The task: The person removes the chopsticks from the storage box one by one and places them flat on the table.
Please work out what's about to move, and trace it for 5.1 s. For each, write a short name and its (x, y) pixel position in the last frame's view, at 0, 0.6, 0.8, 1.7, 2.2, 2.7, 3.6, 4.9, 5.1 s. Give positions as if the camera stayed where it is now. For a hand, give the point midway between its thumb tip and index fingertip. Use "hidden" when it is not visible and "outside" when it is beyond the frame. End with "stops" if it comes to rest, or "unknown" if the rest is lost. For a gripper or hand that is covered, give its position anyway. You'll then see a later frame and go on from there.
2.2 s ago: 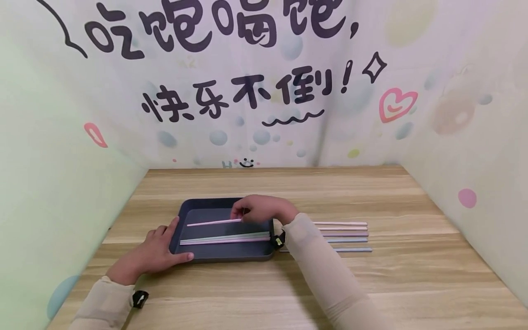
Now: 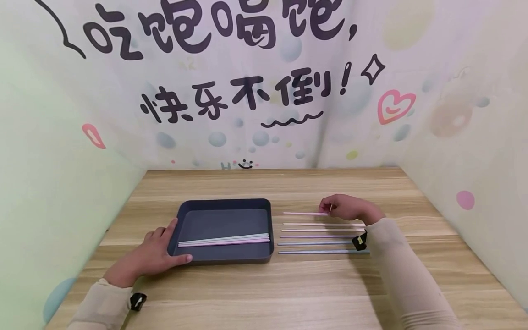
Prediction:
right hand: (327, 214) (326, 218) (325, 219) (325, 216) (296, 212) (258, 210) (223, 225) (224, 234) (224, 234)

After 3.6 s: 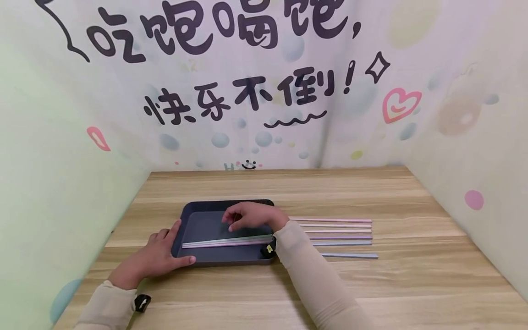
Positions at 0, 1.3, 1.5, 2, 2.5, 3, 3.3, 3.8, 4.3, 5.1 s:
pale green chopstick: (228, 239) (228, 235) (228, 235) (227, 235) (225, 230) (227, 223) (241, 219) (269, 213) (299, 208) (319, 209)
right hand: (226, 227) (227, 235) (227, 235) (227, 234) (225, 229) (229, 222) (242, 218) (269, 212) (298, 208) (319, 209)

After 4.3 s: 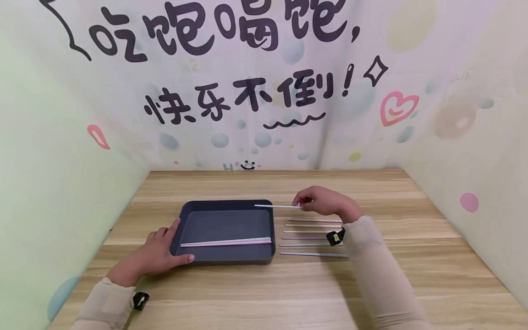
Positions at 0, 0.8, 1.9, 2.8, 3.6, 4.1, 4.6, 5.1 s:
pale green chopstick: (298, 207) (317, 209) (321, 216) stops
right hand: (297, 208) (317, 210) (320, 216) (320, 216) (295, 209) (267, 211) (241, 219) (227, 228)

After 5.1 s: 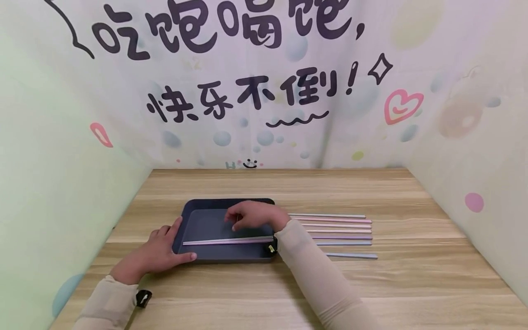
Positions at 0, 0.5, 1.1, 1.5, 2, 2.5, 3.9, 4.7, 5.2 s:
pale green chopstick: (229, 239) (229, 239) (228, 237) (230, 235) (229, 232) (228, 227) (269, 210) (314, 206) (323, 208)
right hand: (229, 227) (228, 237) (229, 236) (230, 235) (229, 232) (227, 226) (270, 210) (312, 207) (321, 209)

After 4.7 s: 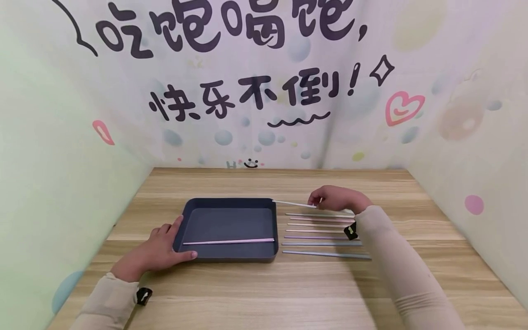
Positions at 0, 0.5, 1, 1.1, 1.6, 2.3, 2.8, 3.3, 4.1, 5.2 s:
pale green chopstick: (315, 206) (325, 207) (322, 207) (323, 208) (322, 209) (326, 209) stops
right hand: (313, 207) (322, 210) (320, 209) (320, 209) (320, 211) (323, 211) (319, 205) (288, 202) (245, 210) (226, 239)

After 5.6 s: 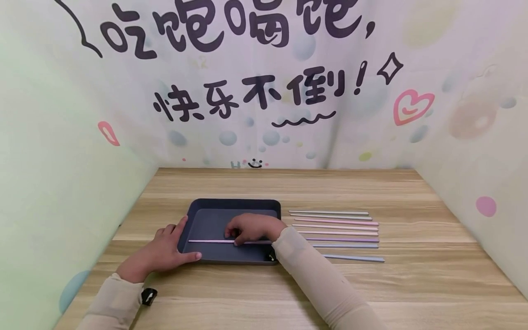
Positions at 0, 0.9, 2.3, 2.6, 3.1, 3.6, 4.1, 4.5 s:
pink chopstick: (233, 241) (233, 237) (244, 217) (267, 215) (301, 211) (322, 207) (328, 206) (327, 205)
right hand: (230, 242) (232, 237) (244, 216) (266, 214) (298, 210) (320, 207) stops

